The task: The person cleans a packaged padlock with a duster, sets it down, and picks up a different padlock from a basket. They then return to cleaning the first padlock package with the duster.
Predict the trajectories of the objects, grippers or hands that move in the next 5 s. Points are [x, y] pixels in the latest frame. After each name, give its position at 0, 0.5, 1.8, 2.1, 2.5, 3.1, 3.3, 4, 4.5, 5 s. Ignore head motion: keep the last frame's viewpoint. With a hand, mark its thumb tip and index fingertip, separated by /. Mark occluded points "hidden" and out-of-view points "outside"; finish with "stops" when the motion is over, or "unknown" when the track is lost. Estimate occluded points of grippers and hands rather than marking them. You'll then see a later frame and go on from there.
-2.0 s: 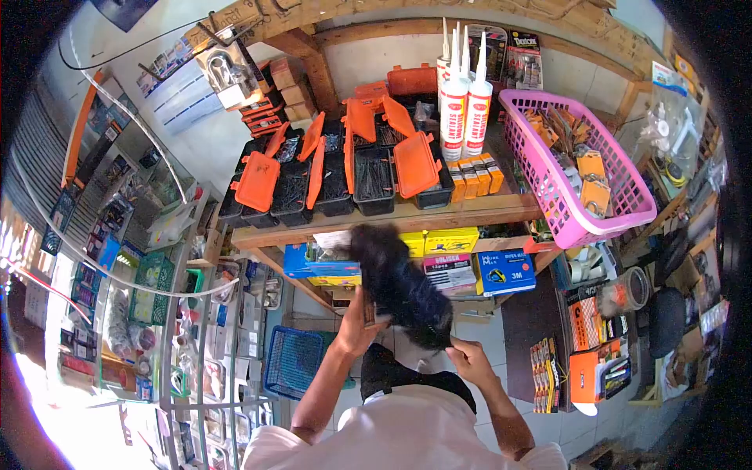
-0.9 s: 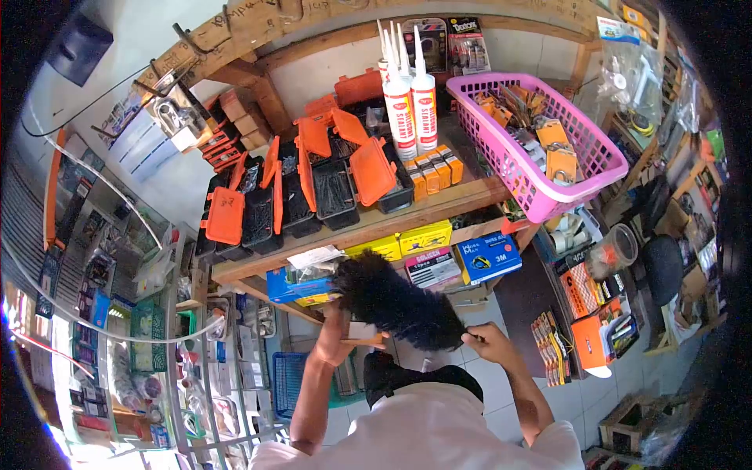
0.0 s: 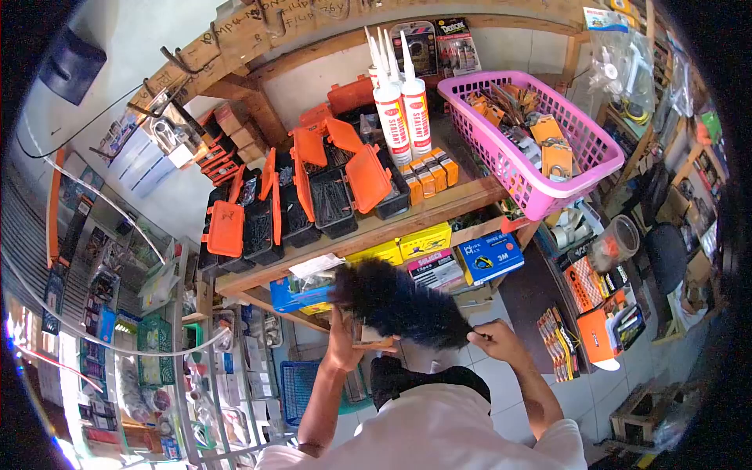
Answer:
black feather duster: [402, 307] [409, 305] [412, 306] [417, 291] [384, 308] [379, 287] [388, 320] [377, 309] [384, 288] [395, 269]
long-shackle padlock in dark package: [367, 325] [360, 321] [352, 306] [356, 309] [361, 276] [371, 266] [361, 268] [374, 271] [325, 257] [329, 263]
left hand: [333, 303]/[371, 295] [314, 304]/[370, 298] [309, 294]/[358, 288] [309, 299]/[359, 292] [317, 292]/[358, 282] [341, 287]/[374, 270] [359, 295]/[386, 290] [379, 296]/[396, 279] [316, 289]/[338, 258] [302, 283]/[333, 255]
right hand: [469, 337]/[482, 341] [482, 333]/[496, 336] [491, 328]/[508, 333] [485, 327]/[503, 332] [462, 328]/[474, 329] [437, 341]/[450, 354] [464, 340]/[477, 342] [442, 358]/[450, 367] [445, 350]/[453, 366] [442, 335]/[449, 355]

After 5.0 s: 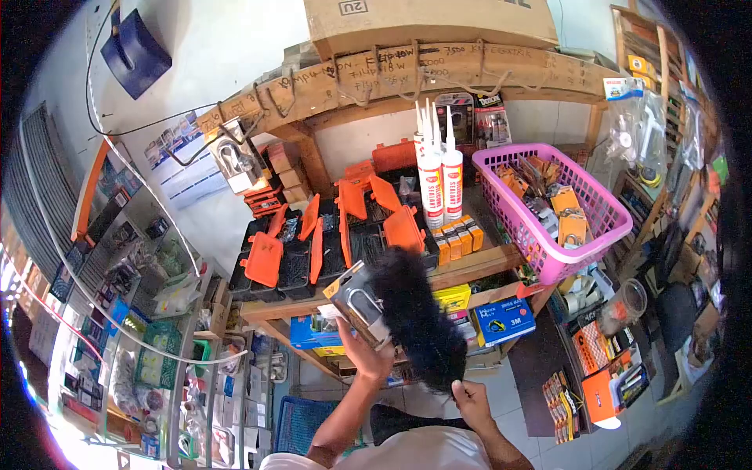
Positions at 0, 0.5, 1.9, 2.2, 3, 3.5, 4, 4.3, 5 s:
black feather duster: [417, 320] [400, 311] [384, 348] [397, 336] [397, 331] [385, 323] [395, 301] [378, 324] [490, 222]
long-shackle padlock in dark package: [361, 305] [350, 293] [311, 310] [321, 318] [347, 284] [341, 293] [335, 302] [344, 271] [367, 331]
left hand: [334, 319]/[365, 299] [333, 306]/[362, 286] [279, 323]/[309, 294] [286, 320]/[320, 291] [322, 297]/[360, 276] [320, 297]/[351, 270] [337, 287]/[361, 269] [315, 287]/[355, 264] [334, 318]/[382, 317]
right hand: [453, 382]/[457, 402] [441, 371]/[445, 391] [445, 394]/[457, 404] [447, 390]/[458, 401] [462, 376]/[474, 389] [452, 368]/[465, 384] [438, 368]/[450, 385] [448, 371]/[454, 384] [507, 282]/[510, 254]

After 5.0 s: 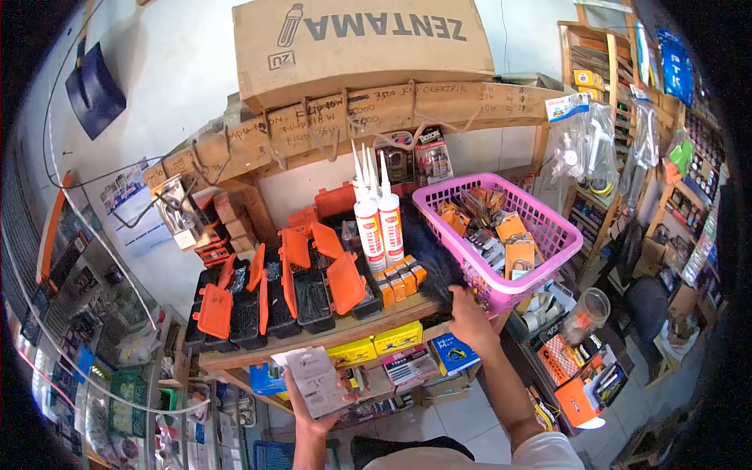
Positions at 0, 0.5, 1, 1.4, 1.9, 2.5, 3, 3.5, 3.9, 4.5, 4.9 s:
long-shackle padlock in dark package: [315, 380] [288, 401] [217, 349] [139, 262] [127, 261] [132, 262] [170, 236] [183, 217] stops
left hand: [284, 368]/[330, 364] [253, 391]/[289, 385] [200, 337]/[207, 331] [123, 282]/[96, 242] [112, 286]/[90, 235] [111, 281]/[100, 232] [148, 268]/[133, 228] [176, 244]/[167, 217] [195, 265]/[167, 238] [488, 350]/[490, 294] [510, 323]/[514, 279]
right hand: [455, 317]/[455, 290] [441, 307]/[446, 268] [229, 389]/[222, 348] [139, 296]/[142, 276] [124, 283]/[131, 283] [130, 281]/[135, 286] [176, 254]/[181, 252] [188, 248]/[193, 239] [286, 351]/[280, 314] [531, 232]/[537, 233] [518, 227]/[523, 219]

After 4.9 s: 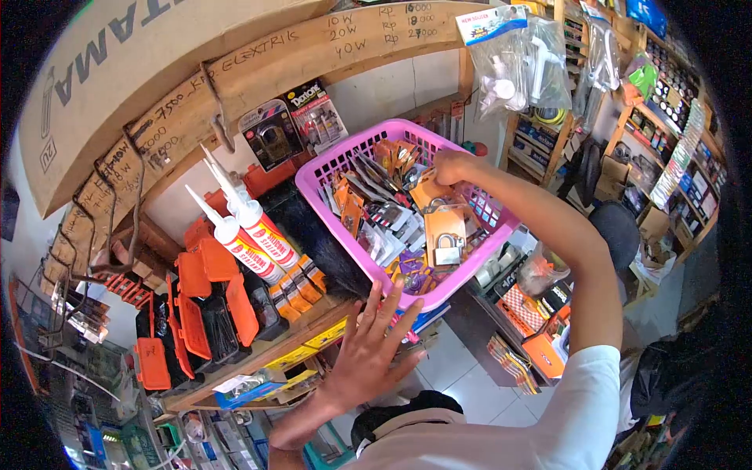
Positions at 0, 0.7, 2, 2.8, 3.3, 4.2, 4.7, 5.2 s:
black feather duster: [323, 247] [323, 247] [323, 247] [338, 285] [245, 443] [241, 452] [232, 444] [225, 430]
padlock in orange package: [430, 188] [432, 164] [278, 398] [290, 411] [214, 456] outside outside [238, 456]
left hand: [421, 354]/[419, 300] [413, 350]/[415, 302] [265, 411]/[269, 395] [260, 416]/[289, 395] [192, 450]/[199, 432] outside/[268, 464] [248, 459]/[267, 456] [214, 450]/[225, 448]
right hand: [440, 187]/[447, 173] [440, 147]/[447, 145] [396, 351]/[396, 306] [372, 380]/[379, 381] outside [303, 456]/[307, 449] [302, 458]/[306, 455] outside/[307, 465]

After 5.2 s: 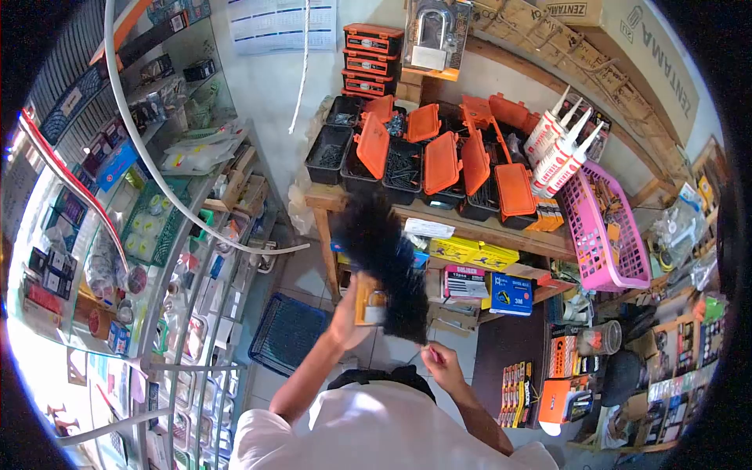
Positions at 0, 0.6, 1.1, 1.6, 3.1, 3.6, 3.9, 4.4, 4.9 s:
black feather duster: [385, 264] [382, 253] [353, 267] [357, 260] [373, 266] [396, 263] [368, 299] [402, 271] [370, 298]
padlock in orange package: [371, 301] [366, 289] [383, 265] [395, 265] hidden [371, 275] [369, 245] [350, 279] [328, 250]
left hand: [348, 276]/[368, 283] [341, 269]/[366, 262] [343, 271]/[375, 261] [364, 272]/[397, 269] [368, 281]/[391, 278] [348, 258]/[368, 258] [346, 248]/[369, 241] [323, 261]/[346, 261] [309, 255]/[341, 238]
right hand: [421, 355]/[422, 352] [413, 351]/[411, 351] [391, 362]/[388, 359] [403, 351]/[392, 353] [437, 338]/[432, 347] [435, 348]/[428, 353] [425, 366]/[417, 366] [435, 364]/[423, 367] [425, 371]/[424, 374]

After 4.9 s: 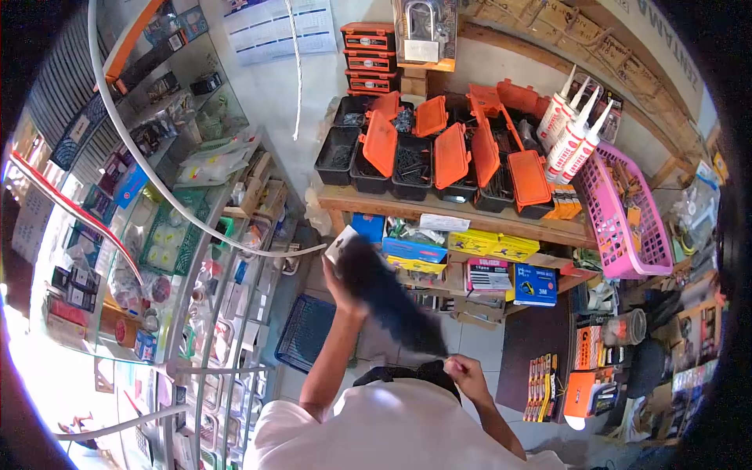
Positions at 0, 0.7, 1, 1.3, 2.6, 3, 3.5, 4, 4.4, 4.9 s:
black feather duster: [388, 296] [395, 282] [381, 290] [381, 292] [585, 210] [598, 211] stops
padlock in orange package: [343, 250] [346, 259] [372, 249] [384, 253] [385, 260] [405, 194] [430, 23] [432, 26] [439, 16] [428, 22]
left hand: [325, 257]/[355, 238] [320, 256]/[350, 236] [333, 256]/[365, 238] [341, 253]/[370, 241] [379, 257]/[394, 260] [387, 173]/[388, 173] outside outside outside [426, 32]/outside
right hand: [445, 367]/[444, 370] [445, 354]/[445, 353] [439, 351]/[442, 351] [441, 348]/[441, 349] [582, 248]/[589, 246] [530, 223]/[530, 193] [457, 64]/[428, 88] [468, 50]/[432, 78] [502, 29]/[442, 62] [429, 54]/[425, 71]

